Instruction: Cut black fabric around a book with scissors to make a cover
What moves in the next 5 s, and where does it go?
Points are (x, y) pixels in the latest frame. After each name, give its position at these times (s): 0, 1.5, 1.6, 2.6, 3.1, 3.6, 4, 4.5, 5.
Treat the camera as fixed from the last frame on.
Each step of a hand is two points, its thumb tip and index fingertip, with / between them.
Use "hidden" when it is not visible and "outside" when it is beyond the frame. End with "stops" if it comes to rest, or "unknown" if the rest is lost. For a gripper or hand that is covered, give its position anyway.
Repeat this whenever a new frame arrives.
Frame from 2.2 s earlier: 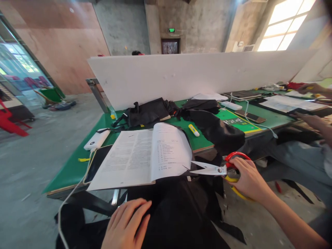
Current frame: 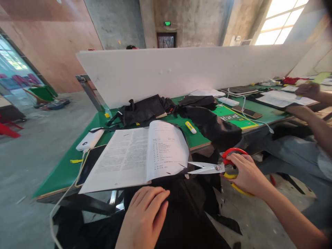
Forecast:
red and yellow handled scissors: (220, 168) (206, 163) (206, 163) (208, 161) (219, 162) (216, 173) (203, 164) (204, 160) (206, 161)
left hand: (165, 203)/(171, 193) (168, 180)/(177, 172) (168, 180)/(178, 172) (167, 182)/(176, 174) (147, 210)/(153, 201) (95, 207)/(99, 197) (98, 185)/(97, 182) (102, 185)/(97, 181) (93, 167)/(93, 163)
right hand: (224, 173)/(226, 163) (210, 175)/(210, 163) (210, 175)/(210, 163) (209, 174)/(208, 160) (215, 169)/(219, 158) (203, 179)/(206, 178) (190, 165)/(196, 168) (191, 162)/(197, 162) (193, 164)/(199, 164)

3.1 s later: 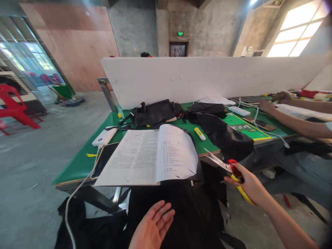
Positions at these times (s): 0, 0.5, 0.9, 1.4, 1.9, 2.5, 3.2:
red and yellow handled scissors: (230, 171) (227, 182) (214, 171) (215, 167) (217, 168) (224, 174) (238, 176)
book with black fabric cover: (155, 156) (155, 156) (154, 156) (156, 156) (157, 157) (180, 145) (187, 157)
left hand: (157, 210)/(162, 202) (108, 201)/(112, 191) (112, 180)/(111, 177) (116, 180)/(112, 175) (114, 162)/(112, 158) (192, 149)/(190, 149) (214, 191)/(211, 173)
right hand: (226, 178)/(230, 167) (213, 186)/(215, 186) (200, 170)/(206, 174) (201, 168)/(206, 168) (203, 170)/(209, 171) (210, 175)/(215, 176) (222, 175)/(225, 178)

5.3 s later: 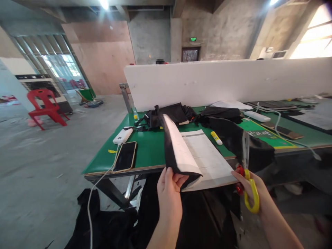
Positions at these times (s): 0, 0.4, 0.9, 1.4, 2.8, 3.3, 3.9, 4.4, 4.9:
red and yellow handled scissors: (246, 173) (247, 173) (256, 175) (209, 203) (192, 212) (189, 203) (183, 199) (199, 206) (229, 205)
book with black fabric cover: (191, 158) (178, 158) (175, 162) (171, 163) (167, 165) (166, 165) (169, 164) (171, 163) (174, 162)
left hand: (171, 168)/(172, 171) (137, 181)/(139, 184) (126, 195)/(129, 193) (136, 188)/(139, 199) (133, 189)/(136, 202) (134, 188)/(135, 202) (134, 187)/(130, 204) (133, 193)/(143, 205) (155, 195)/(160, 191)
right hand: (230, 173)/(235, 172) (231, 173)/(236, 173) (246, 174)/(251, 178) (209, 213)/(212, 197) (199, 227)/(197, 205) (200, 217)/(196, 197) (191, 210)/(190, 194) (207, 219)/(205, 199) (233, 220)/(236, 203)

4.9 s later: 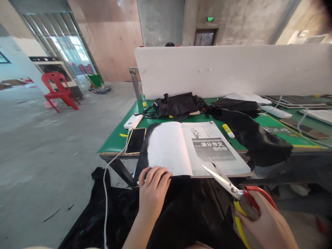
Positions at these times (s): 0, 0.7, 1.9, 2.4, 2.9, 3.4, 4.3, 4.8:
red and yellow handled scissors: (238, 194) (230, 197) (194, 193) (188, 192) (187, 193) (187, 194) (190, 191) (189, 190)
book with black fabric cover: (187, 149) (188, 149) (179, 151) (179, 152) (180, 151) stops
left hand: (168, 177)/(172, 174) (163, 180)/(165, 180) (147, 170)/(149, 184) (147, 170)/(147, 183) (148, 170)/(148, 184) (151, 171)/(150, 183) (154, 172)/(153, 181) (155, 172)/(153, 180)
right hand: (240, 208)/(246, 194) (235, 209)/(239, 195) (198, 205)/(201, 189) (193, 202)/(194, 189) (193, 205)/(192, 192) (191, 207)/(192, 192) (195, 201)/(197, 186) (193, 201)/(195, 187)

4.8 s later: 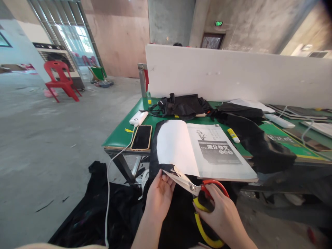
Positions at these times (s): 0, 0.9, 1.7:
red and yellow handled scissors: (196, 191) (188, 194) (190, 195)
right hand: (201, 202)/(203, 188) (193, 208)/(196, 199) (192, 209)/(200, 210)

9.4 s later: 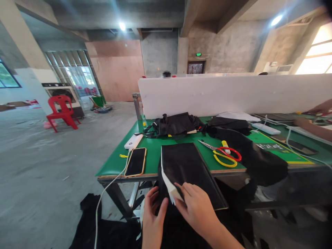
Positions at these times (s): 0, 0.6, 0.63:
book with black fabric cover: (188, 174) (197, 177) (197, 177)
left hand: (163, 197)/(156, 189) (165, 184)/(168, 186) (165, 184)/(169, 185)
right hand: (179, 196)/(176, 186) (212, 180)/(210, 182) (213, 180)/(211, 182)

